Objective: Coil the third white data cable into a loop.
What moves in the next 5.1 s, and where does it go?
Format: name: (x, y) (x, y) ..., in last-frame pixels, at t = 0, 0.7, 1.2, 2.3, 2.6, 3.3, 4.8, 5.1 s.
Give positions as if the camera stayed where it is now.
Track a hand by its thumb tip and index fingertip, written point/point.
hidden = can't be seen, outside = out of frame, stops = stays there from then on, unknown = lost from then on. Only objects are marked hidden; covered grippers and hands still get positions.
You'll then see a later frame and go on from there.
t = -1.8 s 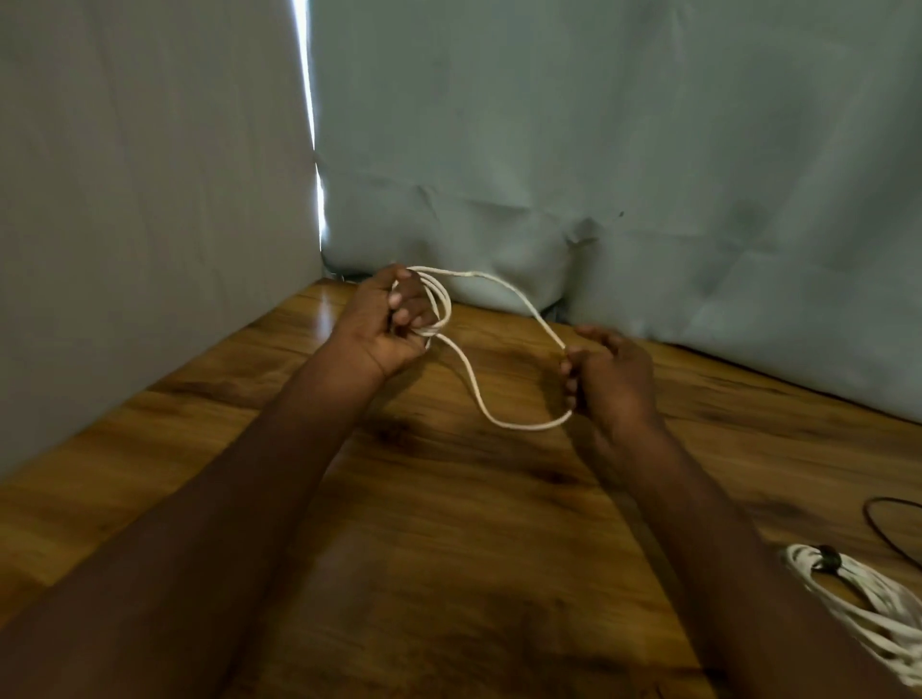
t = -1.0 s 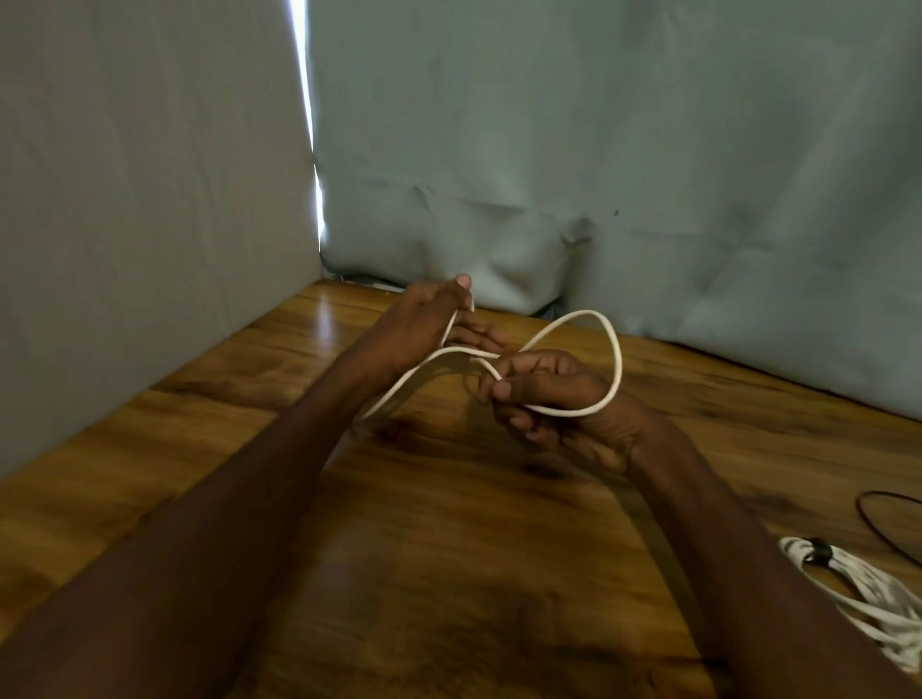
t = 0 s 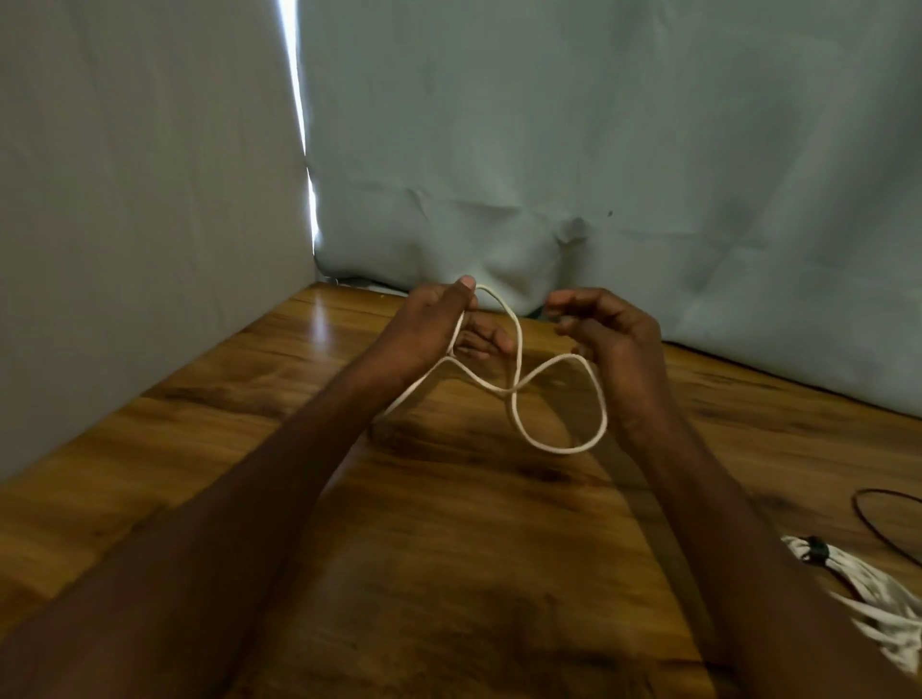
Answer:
white data cable: (507, 372) (450, 340) (466, 329) (496, 351) (508, 366) (522, 349) (486, 328) (444, 306)
left hand: (471, 278)/(479, 311) (446, 292)/(467, 319) (430, 282)/(444, 301) (508, 305)/(525, 370) (521, 315)/(514, 351) (518, 319)/(538, 334) (479, 279)/(487, 316) (423, 264)/(444, 278)
right hand: (564, 326)/(550, 307) (509, 358)/(511, 361) (562, 370)/(564, 390) (541, 307)/(560, 307) (537, 311)/(512, 350) (560, 308)/(529, 327) (508, 349)/(505, 375) (457, 411)/(465, 426)

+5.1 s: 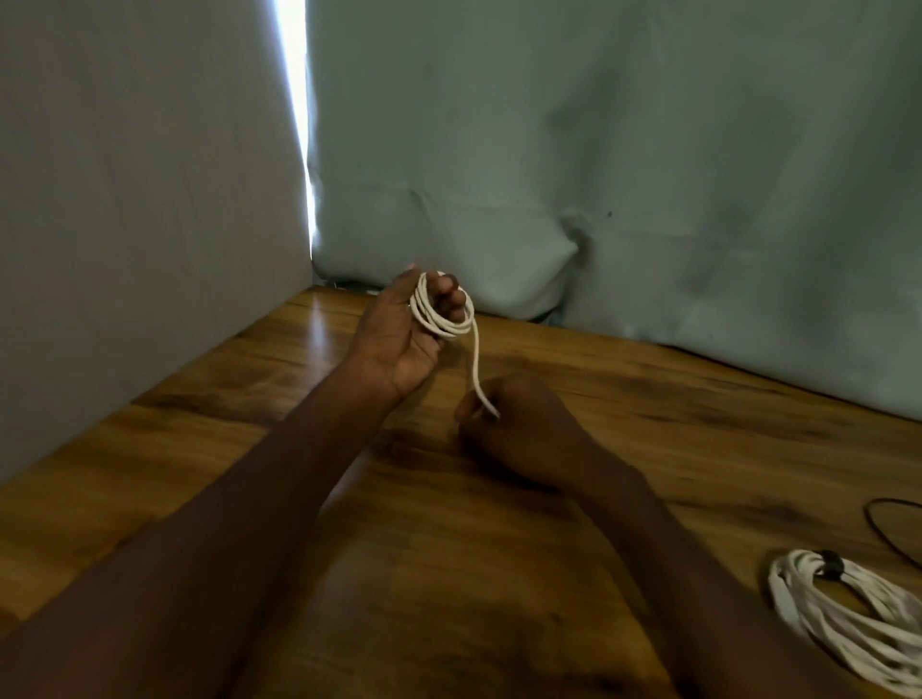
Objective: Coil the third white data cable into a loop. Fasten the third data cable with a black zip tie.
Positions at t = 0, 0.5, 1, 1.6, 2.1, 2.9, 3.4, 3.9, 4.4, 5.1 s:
white data cable: (444, 310) (497, 379) (502, 355) (515, 349) (515, 351) (517, 374) (509, 365) (512, 376) (527, 379) (737, 443)
black zip tie: (869, 515) (869, 515) (869, 515) (869, 515) (869, 515) (869, 515) (869, 515) (869, 515) (869, 515) (797, 413)
left hand: (422, 267)/(444, 281) (516, 330)/(504, 387) (505, 307)/(499, 344) (496, 291)/(521, 337) (507, 294)/(516, 341) (523, 317)/(540, 364) (515, 317)/(510, 351) (507, 325)/(524, 369) (527, 331)/(529, 364) (701, 387)/(712, 431)
right hand: (457, 418)/(466, 433) (512, 333)/(516, 344) (546, 315)/(503, 334) (553, 316)/(529, 320) (547, 311)/(531, 328) (556, 323)/(540, 336) (527, 358)/(523, 341) (534, 356)/(524, 362) (555, 354)/(542, 338) (905, 505)/outside

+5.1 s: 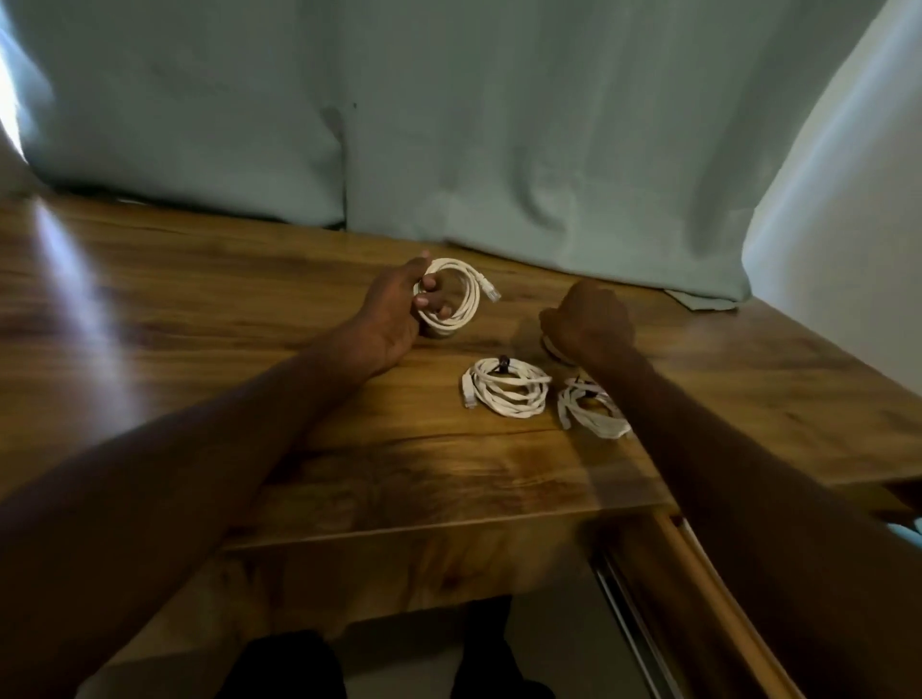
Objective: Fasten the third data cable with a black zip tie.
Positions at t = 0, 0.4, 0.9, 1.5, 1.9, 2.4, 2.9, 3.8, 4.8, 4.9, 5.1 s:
white data cable: (449, 295) (381, 259) (246, 216) (263, 234) (243, 237) (204, 242) (190, 245) (252, 274) (262, 284) stops
black zip tie: (486, 269) (458, 230) (366, 209) (255, 184) (206, 184) (146, 177) (209, 210) (272, 273) (254, 283) stops
left hand: (427, 258)/(428, 287) (357, 220)/(366, 254) (217, 192)/(234, 233) (260, 206)/(267, 253) (228, 183)/(228, 225) (153, 171)/(180, 199) (131, 176)/(167, 198) (223, 193)/(246, 196) (260, 206)/(277, 222) (258, 206)/(276, 224) (255, 208)/(271, 227)
right hand: (547, 322)/(560, 323) (455, 247)/(464, 263) (228, 231)/(221, 232) (263, 219)/(260, 232) (235, 216)/(233, 227) (222, 242)/(210, 249) (252, 197)/(246, 190) (272, 189)/(269, 190) (269, 204)/(268, 205) stops

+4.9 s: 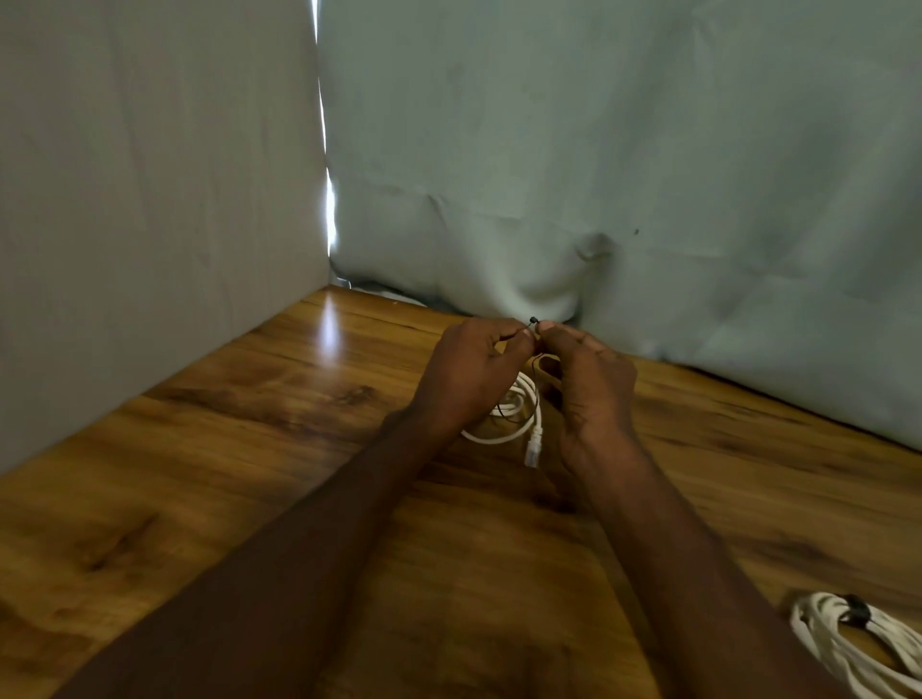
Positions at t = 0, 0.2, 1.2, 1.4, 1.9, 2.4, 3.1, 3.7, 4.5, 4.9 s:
white data cable: (510, 409) (508, 408) (492, 416) (497, 414) (497, 400) (478, 361) (485, 330) (484, 328) (481, 335) (464, 336)
black zip tie: (504, 411) (502, 409) (497, 409) (510, 411) (563, 335) (494, 355) (500, 311) (512, 321) (502, 325) (473, 319)
left hand: (525, 330)/(536, 348) (522, 331)/(530, 351) (525, 347)/(529, 372) (538, 341)/(544, 364) (526, 339)/(520, 364) (468, 288)/(464, 319) (465, 294)/(480, 287) (466, 296)/(471, 311) (468, 291)/(494, 300) (440, 290)/(466, 298)
right hand: (539, 330)/(535, 331) (536, 331)/(534, 331) (536, 343)/(535, 344) (540, 344)/(532, 357) (659, 309)/(662, 310) (544, 352)/(532, 358) (517, 333)/(525, 295) (466, 366)/(506, 315) (460, 368)/(495, 327) (496, 333)/(482, 355)

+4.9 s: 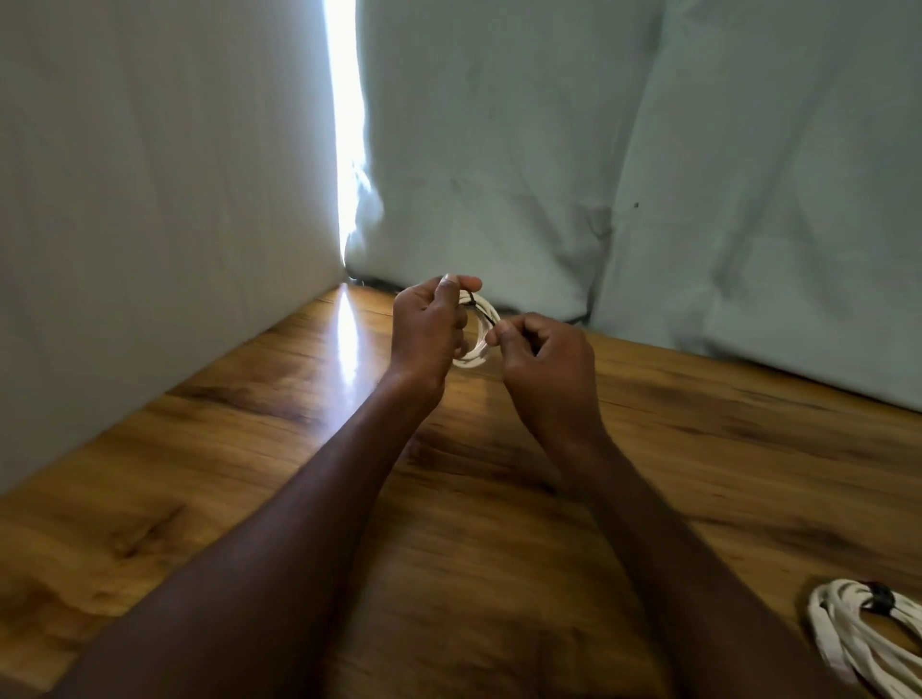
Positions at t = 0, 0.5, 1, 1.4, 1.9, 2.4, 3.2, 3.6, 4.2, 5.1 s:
white data cable: (474, 329) (538, 385) (494, 335) (482, 337) (523, 370) (558, 374) (537, 351) (517, 351) (512, 353) (507, 372)
black zip tie: (483, 311) (573, 338) (497, 326) (485, 321) (553, 333) (565, 341) (524, 313) (508, 356) stops
left hand: (449, 284)/(475, 291) (543, 325)/(558, 345) (470, 286)/(485, 299) (453, 287)/(465, 304) (538, 314)/(533, 336) (565, 316)/(563, 335) (534, 325)/(523, 318) (513, 313)/(505, 322) (505, 315)/(500, 323) (505, 302)/(506, 319)
right hand: (506, 325)/(493, 347) (621, 317)/(599, 317) (510, 346)/(498, 350) (497, 332)/(491, 341) (588, 302)/(581, 307) (564, 348)/(552, 348) (562, 299)/(541, 334) (555, 332)/(546, 326) (541, 330)/(535, 328) (507, 358)/(502, 361)

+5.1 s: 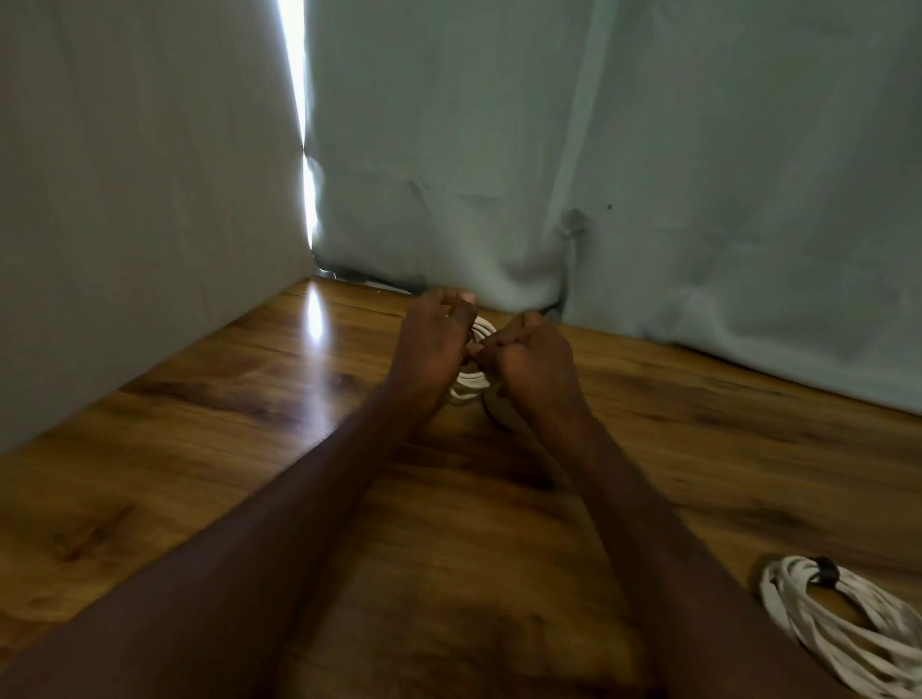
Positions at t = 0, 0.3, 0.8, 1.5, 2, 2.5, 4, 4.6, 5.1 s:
white data cable: (474, 363) (471, 363) (499, 397) (526, 380) (483, 348) (463, 372) (520, 377) (497, 359) (482, 369)
black zip tie: (474, 350) (472, 337) (513, 358) (533, 343) (486, 311) (474, 358) (522, 342) (480, 326) (468, 341)
left hand: (472, 293)/(473, 310) (461, 304)/(474, 318) (517, 327)/(513, 347) (527, 350)/(532, 337) (492, 316)/(485, 313) (476, 346)/(476, 329) (505, 353)/(532, 336) (485, 333)/(491, 339) (474, 331)/(492, 343)
right hand: (473, 349)/(469, 352) (476, 352)/(475, 361) (539, 296)/(533, 326) (555, 308)/(554, 332) (512, 315)/(513, 290) (481, 354)/(474, 325) (527, 354)/(525, 367) (495, 344)/(497, 320) (469, 343)/(470, 328)

